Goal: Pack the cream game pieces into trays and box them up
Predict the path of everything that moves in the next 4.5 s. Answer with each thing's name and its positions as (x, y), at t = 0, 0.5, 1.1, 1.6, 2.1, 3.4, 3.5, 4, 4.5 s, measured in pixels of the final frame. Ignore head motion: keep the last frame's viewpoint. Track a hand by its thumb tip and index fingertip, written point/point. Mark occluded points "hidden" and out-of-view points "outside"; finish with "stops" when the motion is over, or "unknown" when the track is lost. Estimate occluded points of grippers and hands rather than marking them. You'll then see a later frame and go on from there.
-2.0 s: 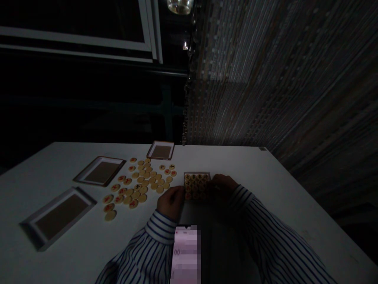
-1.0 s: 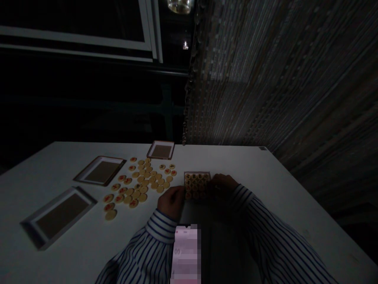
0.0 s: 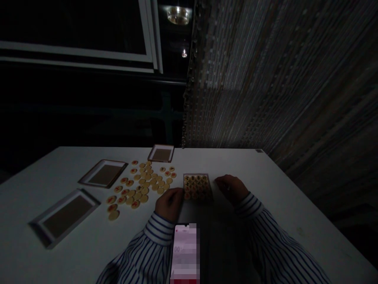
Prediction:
left hand: (181, 192)/(182, 190) (165, 200)/(167, 196) (133, 209)/(134, 202) (108, 219)/(110, 210) (96, 224)/(95, 215) (106, 203)/(113, 196) (107, 204)/(113, 196) (109, 202)/(113, 195) (107, 198)/(109, 192)
right hand: (219, 183)/(215, 182) (216, 181)/(210, 178) (203, 182)/(197, 178) (185, 180)/(181, 176) (167, 174)/(164, 172) (133, 204)/(136, 203) (133, 204)/(136, 204) (135, 207)/(135, 206) (137, 207)/(136, 206)

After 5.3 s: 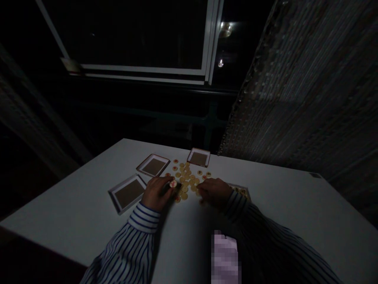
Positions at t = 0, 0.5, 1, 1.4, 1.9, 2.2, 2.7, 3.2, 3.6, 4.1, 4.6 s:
cream round game piece with red character: (173, 184) (192, 188) (210, 192) (219, 195) (227, 196) (232, 194) (235, 198) hidden hidden hidden hidden
left hand: (172, 188)/(174, 179) (191, 191)/(191, 182) (209, 196)/(210, 187) (217, 198)/(219, 190) (225, 199)/(226, 190) (229, 198)/(231, 190) (233, 200)/(233, 193) (233, 204)/(236, 198) (234, 205)/(235, 198) (230, 201)/(232, 198) (232, 201)/(234, 199)
right hand: (201, 191)/(197, 189) (218, 193)/(213, 189) (229, 196)/(224, 192) (237, 198)/(232, 194) (243, 201)/(238, 198) (244, 202)/(240, 200) (241, 205)/(238, 204) (241, 204)/(237, 199) (239, 204)/(236, 201) stops

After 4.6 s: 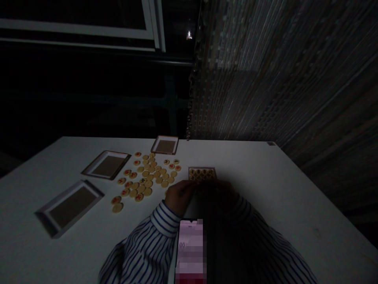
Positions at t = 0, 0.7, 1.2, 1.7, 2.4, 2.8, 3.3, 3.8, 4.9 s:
right hand: (203, 188)/(198, 186) (202, 185)/(198, 182) (202, 186)/(199, 177) (205, 186)/(201, 180) stops

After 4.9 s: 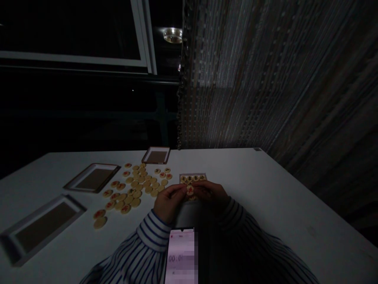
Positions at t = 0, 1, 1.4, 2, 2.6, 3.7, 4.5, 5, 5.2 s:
cream round game piece with red character: (190, 190) (191, 190) (195, 184) (200, 176) (199, 170) (203, 178) stops
left hand: (188, 190)/(187, 187) (189, 190)/(189, 185) (185, 186)/(185, 185) (180, 186)/(180, 183) (180, 189)/(180, 185) (179, 190)/(181, 188) stops
right hand: (194, 191)/(191, 186) (191, 196)/(189, 186) (197, 189)/(195, 181) (204, 180)/(199, 171) (202, 174)/(198, 167) (205, 182)/(202, 178) stops

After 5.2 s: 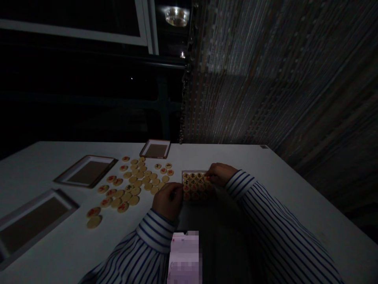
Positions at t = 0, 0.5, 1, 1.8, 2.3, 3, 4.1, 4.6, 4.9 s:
left hand: (181, 189)/(183, 187) (181, 189)/(183, 188) (181, 189)/(182, 187) (181, 189)/(183, 187) (180, 187)/(182, 185) (148, 171)/(148, 168) (140, 189)/(141, 186) (141, 193)/(145, 189) (153, 170)/(157, 165)
right hand: (209, 179)/(205, 177) (210, 180)/(206, 178) (209, 180)/(206, 178) (210, 180)/(206, 177) (213, 166)/(208, 166) (215, 161)/(209, 159) (212, 165)/(206, 164) (204, 171)/(199, 171) (200, 166)/(194, 164)

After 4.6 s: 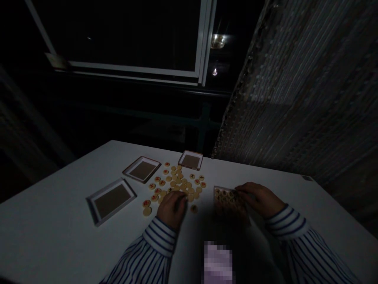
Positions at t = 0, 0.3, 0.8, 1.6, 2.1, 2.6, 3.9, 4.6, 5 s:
cream round game piece with red character: (197, 181) hidden hidden hidden (203, 175) (213, 175) (223, 179) (224, 177) (224, 176)
left hand: (184, 198)/(186, 195) (196, 181)/(198, 177) (201, 180)/(203, 178) (199, 181)/(200, 181) (205, 175)/(207, 173) (215, 177)/(219, 168) (228, 183)/(227, 177) (225, 178)/(225, 175) (225, 176)/(226, 175)
right hand: (241, 192)/(235, 190) (238, 186)/(231, 183) (229, 174)/(223, 172) (229, 178)/(223, 175) stops

